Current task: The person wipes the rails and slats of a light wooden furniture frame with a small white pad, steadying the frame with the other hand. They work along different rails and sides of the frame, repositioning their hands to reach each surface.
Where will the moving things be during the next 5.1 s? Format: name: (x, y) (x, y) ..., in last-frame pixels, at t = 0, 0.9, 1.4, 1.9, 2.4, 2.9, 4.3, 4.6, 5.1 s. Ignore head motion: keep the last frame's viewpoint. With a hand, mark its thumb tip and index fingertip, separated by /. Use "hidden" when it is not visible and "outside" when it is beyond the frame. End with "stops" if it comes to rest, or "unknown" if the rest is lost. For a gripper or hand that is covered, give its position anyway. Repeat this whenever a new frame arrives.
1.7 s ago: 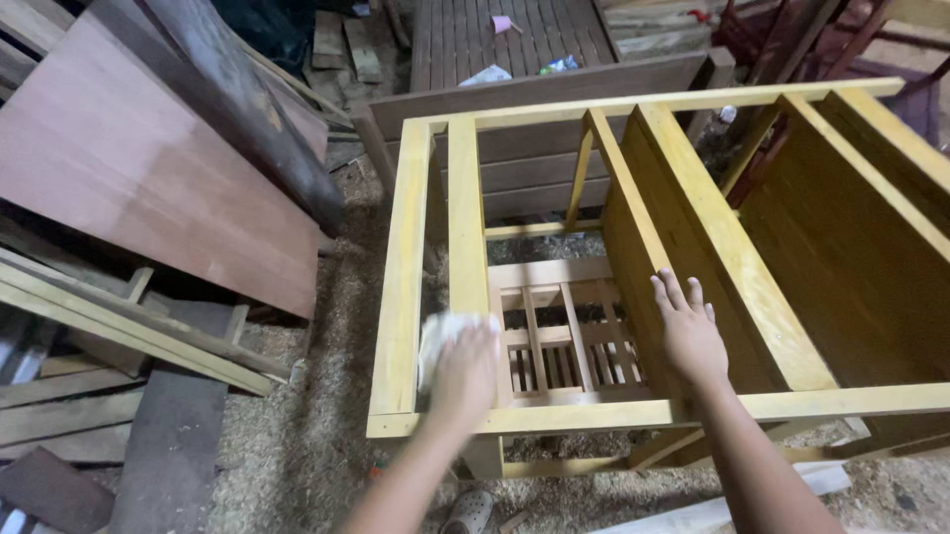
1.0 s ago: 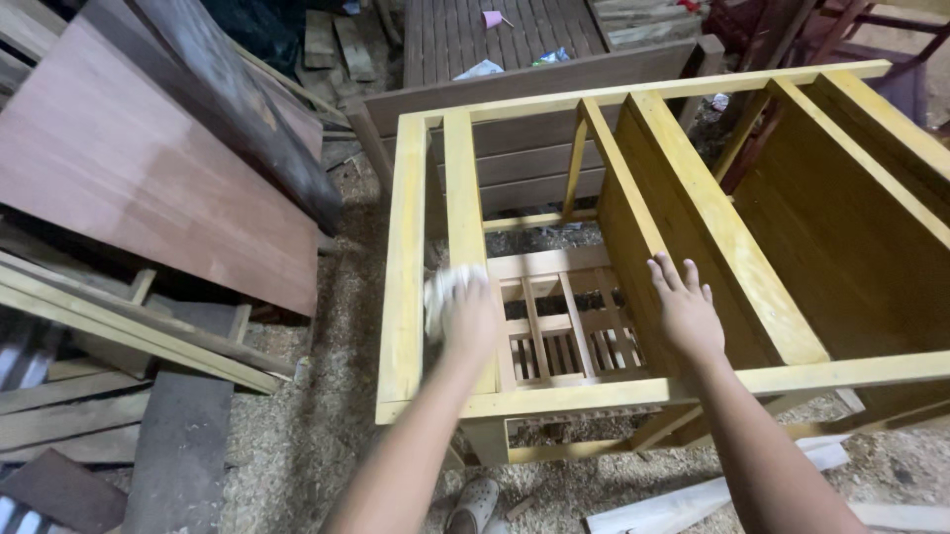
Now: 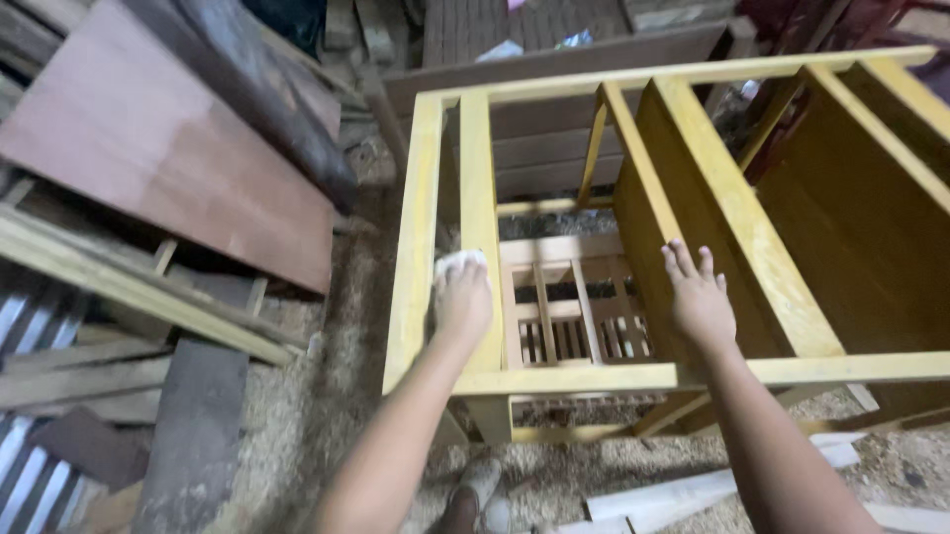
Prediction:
white sandpaper pad with reddish underside: (457, 268) (457, 310) (450, 326) (449, 348) (448, 336) (445, 329) (504, 289) (500, 227) (484, 214)
left hand: (481, 285)/(480, 268) (476, 334)/(490, 316) (470, 335)/(470, 319) (483, 366)/(487, 343) (476, 354)/(484, 330) (471, 352)/(477, 331) (454, 254)/(442, 238) (451, 247)/(446, 239) (454, 246)/(444, 234)
right hand: (685, 294)/(667, 247) (544, 356)/(559, 372) (546, 357)/(563, 377) (549, 358)/(561, 370) (548, 356)/(559, 371) (547, 358)/(560, 371) (499, 298)/(499, 304) (491, 234)/(485, 249) (487, 244)/(484, 237)

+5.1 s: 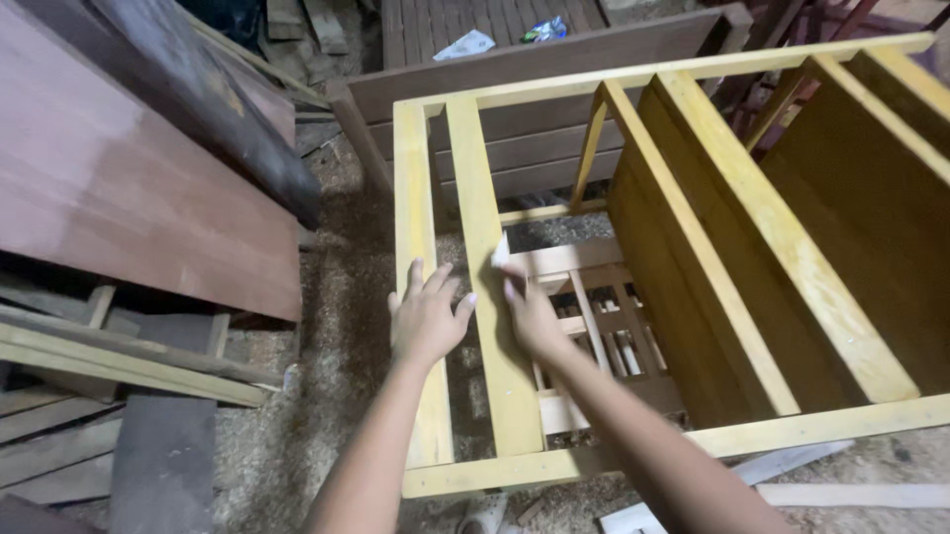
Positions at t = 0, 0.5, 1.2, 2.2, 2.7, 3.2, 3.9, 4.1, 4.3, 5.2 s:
white sandpaper pad with reddish underside: (502, 255) (501, 256) (499, 274) (476, 199) (476, 210) (466, 168) (461, 176) (444, 131) (452, 128) (469, 228)
left hand: (473, 301)/(456, 283) (469, 295)/(454, 282) (468, 212)/(451, 189) (448, 167)/(443, 153) (426, 158)/(429, 149) (430, 156)/(433, 152) (423, 166)/(424, 139) (423, 166)/(427, 146) (421, 164)/(427, 152) (422, 167)/(429, 154)
right hand: (509, 292)/(502, 280) (504, 292)/(499, 272) (506, 299)/(500, 269) (484, 224)/(481, 196) (487, 240)/(477, 197) (463, 194)/(455, 163) (468, 207)/(456, 184) (450, 148)/(443, 133) (452, 157)/(439, 142) (467, 246)/(462, 231)

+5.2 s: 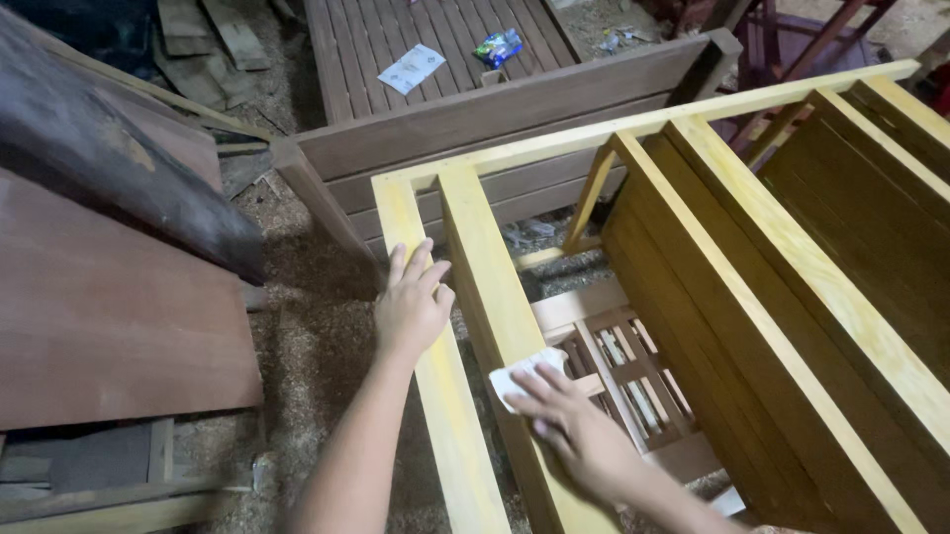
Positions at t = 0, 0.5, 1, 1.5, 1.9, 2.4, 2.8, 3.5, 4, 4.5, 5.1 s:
white sandpaper pad with reddish underside: (525, 377) (516, 340) (540, 399) (577, 477) outside outside outside outside (517, 480) (469, 361) (451, 375)
left hand: (441, 287)/(445, 264) (455, 325)/(454, 291) (503, 481)/(490, 431) (511, 510)/(489, 457) outside/(497, 477) outside outside outside/(507, 515) (528, 505)/(508, 463) (475, 374)/(465, 344) (426, 270)/(420, 268)
right hand: (531, 409)/(513, 377) (520, 386)/(498, 360) (543, 449)/(513, 415) (577, 527)/(548, 483) outside outside/(683, 530) outside outside outside (515, 443)/(512, 382) (516, 431)/(505, 373)

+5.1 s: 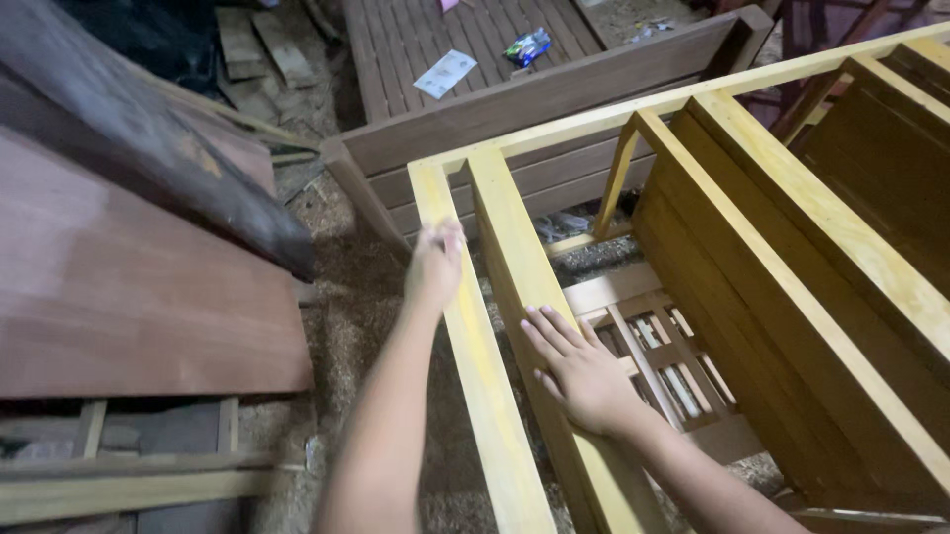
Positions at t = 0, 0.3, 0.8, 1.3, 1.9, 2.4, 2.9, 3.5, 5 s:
white sandpaper pad with reddish underside: (478, 321) (469, 326) (431, 198) (588, 465) (653, 406) (744, 328) (821, 262) hidden (667, 137)
left hand: (455, 233)/(451, 236) (488, 321)/(482, 299) (464, 202)/(455, 181) (622, 455)/(616, 397) (720, 380)/(693, 337) (814, 224)/(779, 197) (841, 269)/(794, 239) (685, 110)/(669, 122) (647, 122)/(671, 121)
right hand: (538, 373)/(527, 321) (542, 376)/(525, 319) (542, 372)/(527, 319) (680, 305)/(673, 260) (819, 322)/(805, 277) (912, 295)/(908, 249) (893, 283)/(890, 229) (781, 192)/(783, 143) (764, 171)/(765, 125)

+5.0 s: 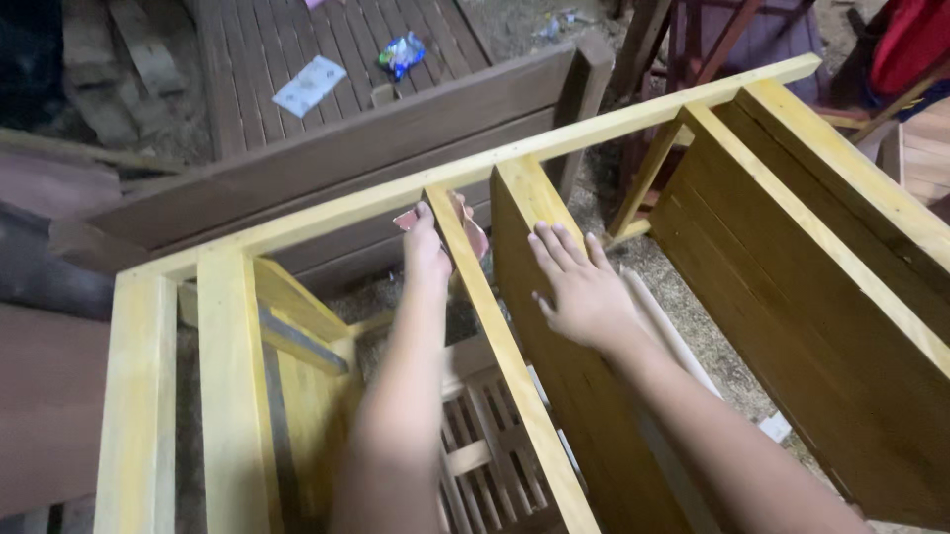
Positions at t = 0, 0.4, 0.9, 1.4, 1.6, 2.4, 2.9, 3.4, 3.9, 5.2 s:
white sandpaper pad with reddish underside: (450, 228) (448, 226) (449, 227) (471, 239) (483, 265) (464, 206) (464, 250) (476, 266) (465, 245) (486, 282)
left hand: (423, 210)/(451, 208) (420, 204)/(444, 200) (417, 198)/(450, 201) (435, 201)/(456, 219) (452, 221)/(467, 232) (466, 199)/(456, 217) (468, 191)/(456, 199) (466, 212)/(446, 218) (457, 196)/(442, 203) (448, 239)/(472, 257)
right hand: (537, 294)/(536, 233) (541, 296)/(537, 234) (538, 294)/(536, 232) (539, 301)/(536, 235) (539, 298)/(535, 230) (541, 306)/(537, 235) (552, 308)/(545, 234) stops

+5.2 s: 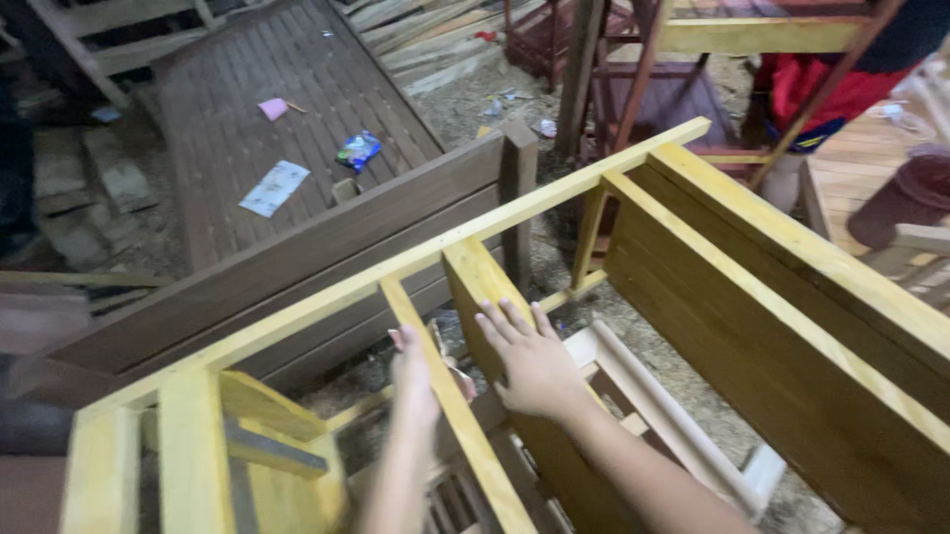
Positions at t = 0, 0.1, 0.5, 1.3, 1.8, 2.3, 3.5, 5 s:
white sandpaper pad with reddish underside: (445, 363) (447, 357) (438, 350) (461, 393) (429, 334) (441, 373) hidden outside
left hand: (403, 328)/(429, 341) (388, 312)/(414, 313) (385, 323)/(429, 338) (416, 362)/(445, 372) (407, 306)/(424, 327) (398, 336)/(429, 343) (491, 499)/(521, 489) outside
right hand: (505, 383)/(484, 315) (504, 384)/(483, 314) (506, 381)/(484, 313) (511, 376)/(483, 314) (507, 383)/(482, 317) (544, 442)/(515, 367) outside outside

